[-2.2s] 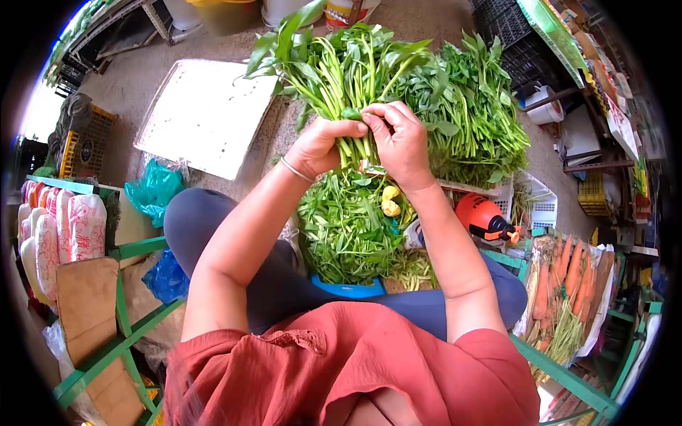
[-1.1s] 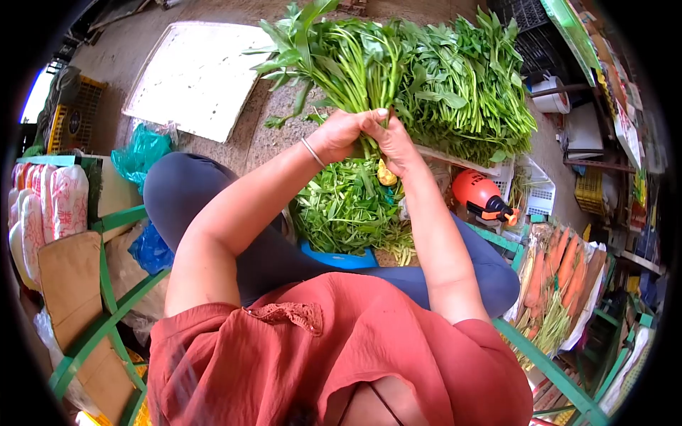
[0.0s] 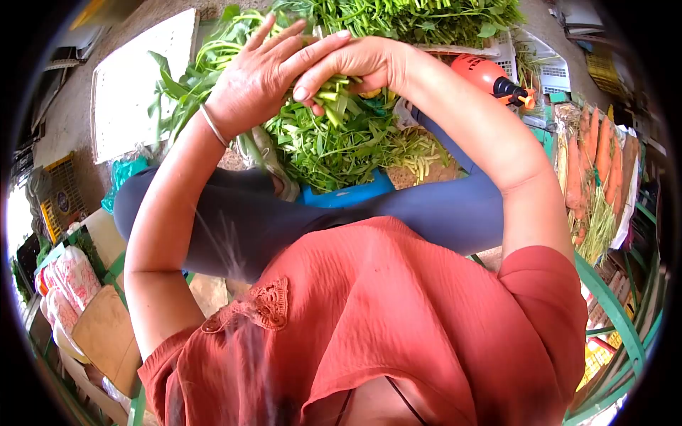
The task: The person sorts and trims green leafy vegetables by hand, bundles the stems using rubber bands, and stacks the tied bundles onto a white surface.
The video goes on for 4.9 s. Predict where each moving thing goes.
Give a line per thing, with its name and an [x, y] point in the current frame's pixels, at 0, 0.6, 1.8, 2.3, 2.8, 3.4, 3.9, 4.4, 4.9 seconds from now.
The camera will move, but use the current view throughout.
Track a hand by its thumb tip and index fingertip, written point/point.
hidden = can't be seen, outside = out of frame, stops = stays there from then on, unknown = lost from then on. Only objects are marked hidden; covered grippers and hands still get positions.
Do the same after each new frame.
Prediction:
bunch of water spinach: [240, 69] [277, 96] [295, 121] [297, 124] [293, 126] [249, 85] [244, 87] [275, 54] [228, 95]
small teal-handled knife: hidden hidden [346, 80] [374, 107] [370, 101] [361, 109] [355, 97] hidden hidden
left hand: [303, 91]/[339, 32] [281, 64]/[285, 43] [320, 100]/[335, 77] [325, 105]/[336, 90] [321, 107]/[323, 93] [300, 73]/[308, 57] [293, 74]/[302, 56] [320, 86]/[335, 70] [292, 113]/[324, 59]
right hand: [298, 94]/[295, 96] [378, 111]/[378, 108] [353, 94]/[359, 85] [372, 112]/[378, 119] [363, 109]/[368, 126] [365, 116]/[371, 135] [348, 107]/[351, 123] [331, 62]/[304, 84] [309, 109]/[300, 113]

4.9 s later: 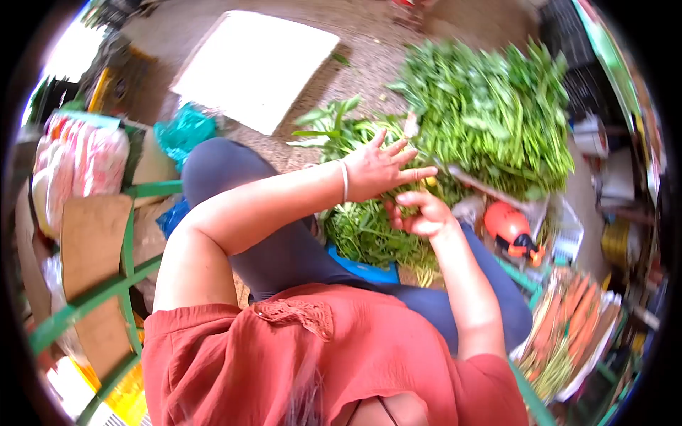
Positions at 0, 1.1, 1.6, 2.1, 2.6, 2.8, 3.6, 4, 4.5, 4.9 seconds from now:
bunch of water spinach: [352, 144] [396, 42] [356, 21] [248, 97] [254, 106] [254, 103] [247, 112] [247, 111] [245, 115] [270, 103]
white foam box lid: [254, 68] [254, 68] [288, 61] [316, 62] stops
left hand: [385, 191]/[434, 171] [332, 88]/[326, 90] [290, 113]/[284, 104] [239, 127]/[251, 129] [245, 121]/[253, 127] [244, 121]/[255, 126] [251, 112]/[253, 120] [248, 111]/[247, 125] [250, 114]/[223, 138] [261, 104]/[236, 133]
right hand: [401, 196]/[391, 195] [400, 88]/[400, 81] [363, 61]/[364, 57] [272, 134]/[271, 131] [280, 122]/[301, 100] [267, 120]/[289, 89] [257, 116]/[270, 113] [257, 123]/[281, 103] [271, 89]/[272, 89] [260, 97]/[264, 92]

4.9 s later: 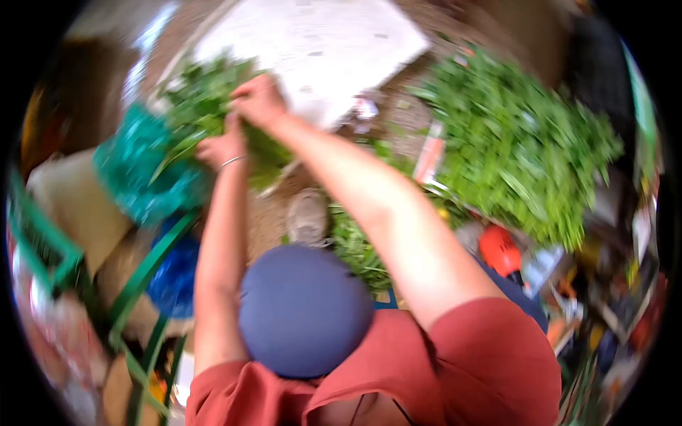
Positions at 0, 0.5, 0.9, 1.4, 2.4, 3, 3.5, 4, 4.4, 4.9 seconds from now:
bunch of water spinach: [224, 117] [206, 129] [212, 132] [249, 154] stops
left hand: [212, 123]/[184, 167] [213, 118]/[183, 159] [204, 130]/[189, 159] [572, 195]/[560, 171] [527, 177]/[522, 171] [529, 174]/[529, 178] [517, 168]/[519, 169] [533, 163]/[521, 171] [533, 175]/[523, 172] [534, 176]/[524, 175]
right hand: [211, 120]/[215, 110] [262, 192]/[264, 190] [426, 222]/[425, 220] [531, 210]/[533, 212] [531, 209]/[534, 208] [534, 209]/[533, 206] [539, 236]/[539, 232] [555, 180]/[556, 177] [533, 196]/[532, 195] [529, 204]/[533, 200]

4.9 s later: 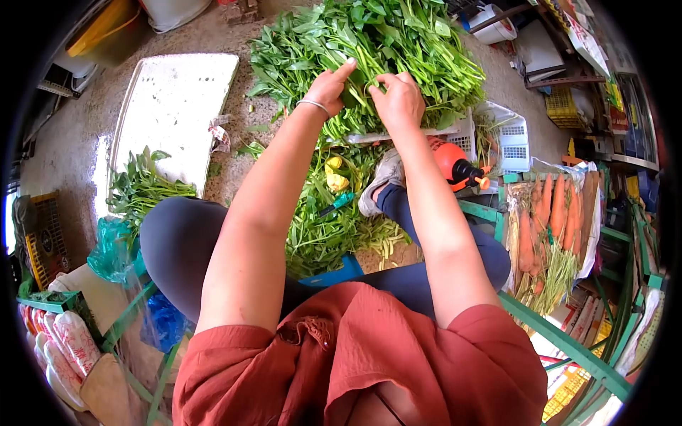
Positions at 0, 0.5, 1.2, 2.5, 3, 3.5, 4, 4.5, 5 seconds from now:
bunch of water spinach: [341, 58] [337, 62] [334, 66] [337, 69] [330, 77] [327, 74] [321, 71] [317, 71] [313, 66]
left hand: [356, 62]/[357, 69] [356, 75]/[359, 73] [362, 77]/[364, 73] [358, 69]/[357, 72] [345, 76]/[348, 78] [349, 79]/[350, 82] [341, 84]/[347, 83] [337, 82]/[346, 81] [326, 83]/[338, 74]
right hand: [377, 87]/[379, 80] [383, 81]/[396, 75] [391, 71]/[397, 68] [365, 125]/[360, 121] [405, 113]/[402, 107] [359, 122]/[370, 107] [390, 96]/[389, 76] [386, 85]/[378, 72] [375, 74]/[385, 77]

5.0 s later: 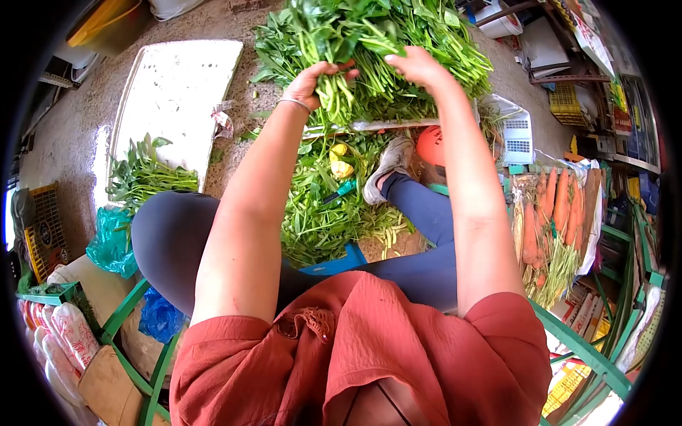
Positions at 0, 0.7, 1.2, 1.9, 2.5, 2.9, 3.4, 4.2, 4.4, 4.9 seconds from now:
bunch of water spinach: [322, 51] [323, 55] [332, 56] [332, 58] [318, 55] [333, 54] [317, 62] [304, 71] [316, 71] [321, 69]
left hand: [335, 68]/[346, 59] [348, 67]/[356, 64] [353, 62]/[356, 65] [356, 73]/[361, 75] [341, 53]/[344, 54] [368, 72]/[372, 70] [352, 90]/[342, 86] [343, 88]/[346, 89] [354, 86]/[356, 86] [359, 82]/[362, 83]
right hand: [384, 60]/[393, 64] [404, 49]/[374, 62] [387, 57]/[384, 65] [375, 81]/[378, 77] [381, 118]/[385, 119] [413, 89]/[395, 81] [319, 123]/[330, 108] [381, 69]/[390, 60] [388, 63]/[392, 62] [373, 68]/[382, 67]

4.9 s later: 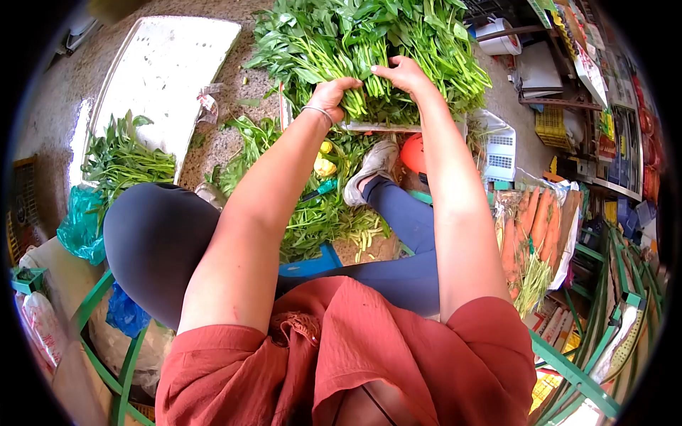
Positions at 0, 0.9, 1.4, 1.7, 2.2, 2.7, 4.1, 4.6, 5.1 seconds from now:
bunch of water spinach: [322, 62] [318, 58] [315, 59] [324, 60] [321, 60] [318, 60] [293, 44] [266, 53] [311, 54]
left hand: [358, 81]/[361, 82] [353, 80]/[357, 80] [348, 81]/[354, 82] [351, 77]/[356, 79] [354, 78]/[359, 76] [346, 78]/[350, 78] [324, 47]/[325, 48] [291, 56]/[300, 56] [334, 67]/[341, 66]
right hand: [374, 68]/[382, 69] [366, 76]/[385, 74] [366, 74]/[360, 75] [369, 62]/[383, 57] [356, 66]/[357, 55] [355, 78]/[360, 76] [398, 80]/[410, 79] [359, 73]/[375, 76] [412, 59]/[387, 60]

